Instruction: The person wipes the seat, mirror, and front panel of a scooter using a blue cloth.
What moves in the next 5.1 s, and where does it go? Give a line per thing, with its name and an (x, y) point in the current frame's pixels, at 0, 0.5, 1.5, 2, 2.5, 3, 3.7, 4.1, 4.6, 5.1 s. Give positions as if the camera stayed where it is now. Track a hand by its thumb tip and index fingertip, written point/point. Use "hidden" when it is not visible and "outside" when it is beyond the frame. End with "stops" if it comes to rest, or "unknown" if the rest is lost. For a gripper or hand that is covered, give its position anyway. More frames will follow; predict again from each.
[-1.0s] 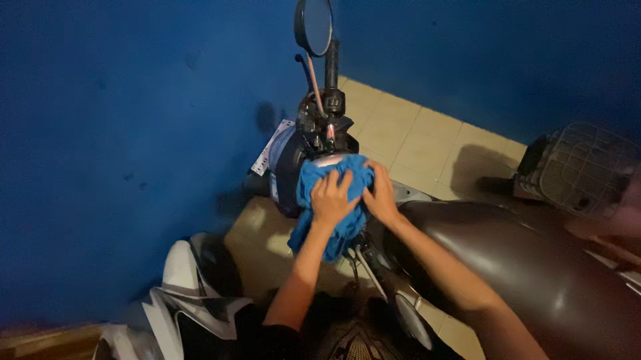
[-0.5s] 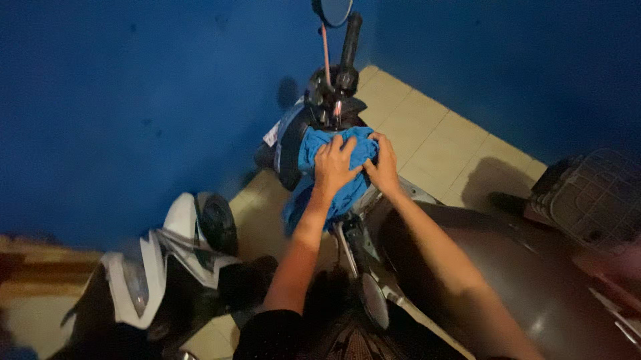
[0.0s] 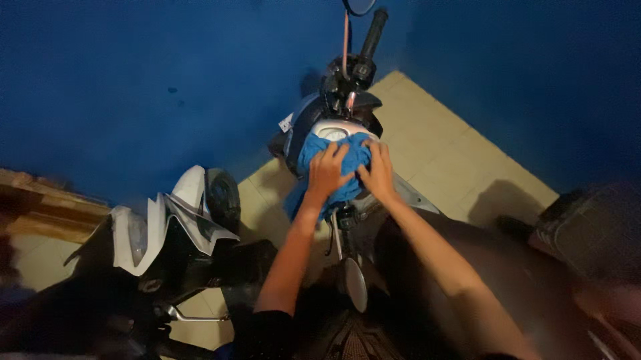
blue cloth: (332, 168) (321, 145) (406, 177) (437, 252) (434, 251) (439, 260) (468, 288) (474, 304) (481, 309) (498, 333)
left hand: (354, 175)/(350, 147) (346, 143)/(336, 115) (391, 213)/(393, 182) (412, 267)/(410, 243) (427, 267)/(425, 235) (435, 280)/(440, 245) (467, 316)/(468, 283) (476, 327)/(474, 297) (482, 335)/(480, 305) outside/(490, 331)
right hand: (361, 166)/(366, 144) (350, 139)/(354, 114) (449, 185)/(456, 176) (466, 243)/(475, 228) (427, 274)/(444, 235) (437, 278)/(447, 251) (486, 315)/(493, 289) (496, 329)/(500, 303) (504, 338)/(506, 312) outside/(526, 349)

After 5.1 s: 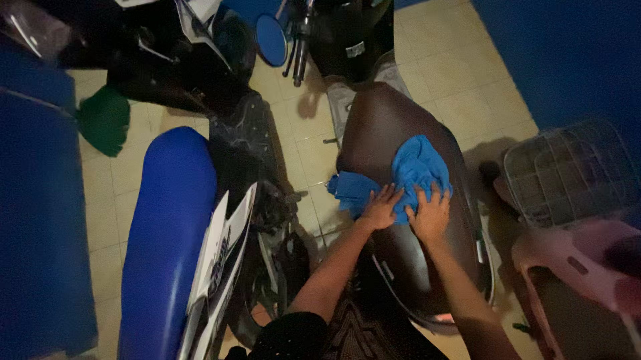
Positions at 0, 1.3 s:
blue cloth: (405, 180) (441, 218)
left hand: (394, 213)/(402, 187) (425, 225)/(420, 210)
right hand: (406, 207)/(416, 185) (469, 245)/(480, 226)

